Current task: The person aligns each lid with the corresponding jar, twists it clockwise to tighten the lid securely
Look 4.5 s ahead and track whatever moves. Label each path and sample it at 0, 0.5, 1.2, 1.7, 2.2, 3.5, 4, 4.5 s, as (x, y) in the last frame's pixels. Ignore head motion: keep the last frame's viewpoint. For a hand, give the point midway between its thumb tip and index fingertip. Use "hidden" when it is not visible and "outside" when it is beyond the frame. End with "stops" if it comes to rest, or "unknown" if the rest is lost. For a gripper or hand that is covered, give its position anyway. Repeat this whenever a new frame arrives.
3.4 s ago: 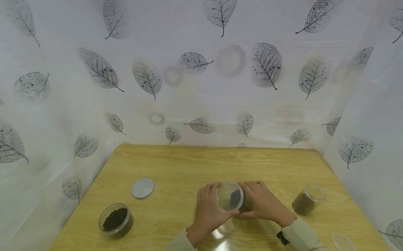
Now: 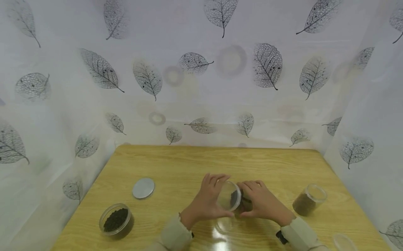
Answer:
tall clear jar of brown tea: (242, 200) (242, 200) (241, 201) (242, 200) (243, 200) (230, 178) (227, 164) (226, 160)
clear plastic lid: (229, 196) (228, 195) (228, 196) (228, 196) (228, 196) (230, 166) (228, 152) (228, 148)
left hand: (232, 197) (231, 196) (233, 199) (231, 199) (227, 198) (222, 174) (221, 158) (218, 155)
right hand: (239, 200) (238, 200) (238, 200) (238, 200) (239, 200) (232, 174) (230, 159) (231, 155)

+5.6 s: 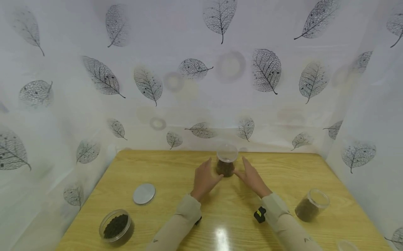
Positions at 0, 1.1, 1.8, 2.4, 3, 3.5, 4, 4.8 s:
silver metal lid: (144, 194) (144, 194) (144, 194) (144, 194) (143, 193) (144, 193) (148, 194) (152, 197)
left hand: (217, 167) (176, 186) (142, 193) (120, 203) (113, 210) (112, 214) (111, 218) (113, 225)
right hand: (239, 164) (209, 189) (174, 185) (158, 188) (147, 197) (147, 203) (150, 202) (146, 203)

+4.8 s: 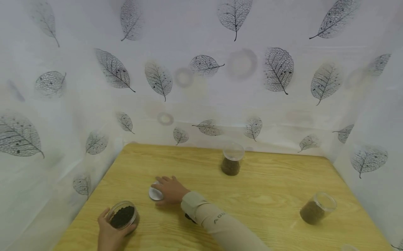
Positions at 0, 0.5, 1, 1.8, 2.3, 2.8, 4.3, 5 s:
short clear jar of dark tea: (123, 218) (123, 218) (124, 216) (146, 205) (161, 200) (178, 195) (211, 196) (213, 198)
silver metal lid: (159, 191) (159, 191) (160, 191) (178, 192) (195, 193) (212, 189) (238, 192) (225, 195)
left hand: (120, 217) (121, 218) (123, 216) (145, 206) (161, 200) (178, 196) (209, 197) (217, 200)
right hand: (152, 197) (154, 196) (156, 196) (174, 193) (192, 195) (209, 191) (234, 193) (223, 197)

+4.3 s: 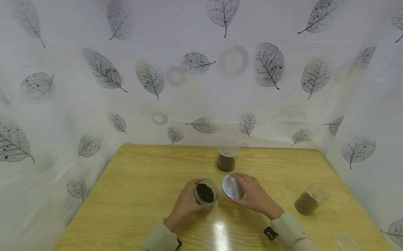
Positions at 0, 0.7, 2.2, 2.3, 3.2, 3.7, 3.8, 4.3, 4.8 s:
short clear jar of dark tea: (205, 193) (207, 195) (210, 197) (210, 197) (213, 198) stops
silver metal lid: (232, 188) (220, 192) (220, 195) (220, 195) (226, 195) stops
left hand: (205, 194) (213, 197) (212, 199) (212, 199) (216, 199) stops
right hand: (229, 189) (218, 193) (217, 196) (217, 196) (223, 194) (222, 194) (222, 193) (224, 195) (226, 198)

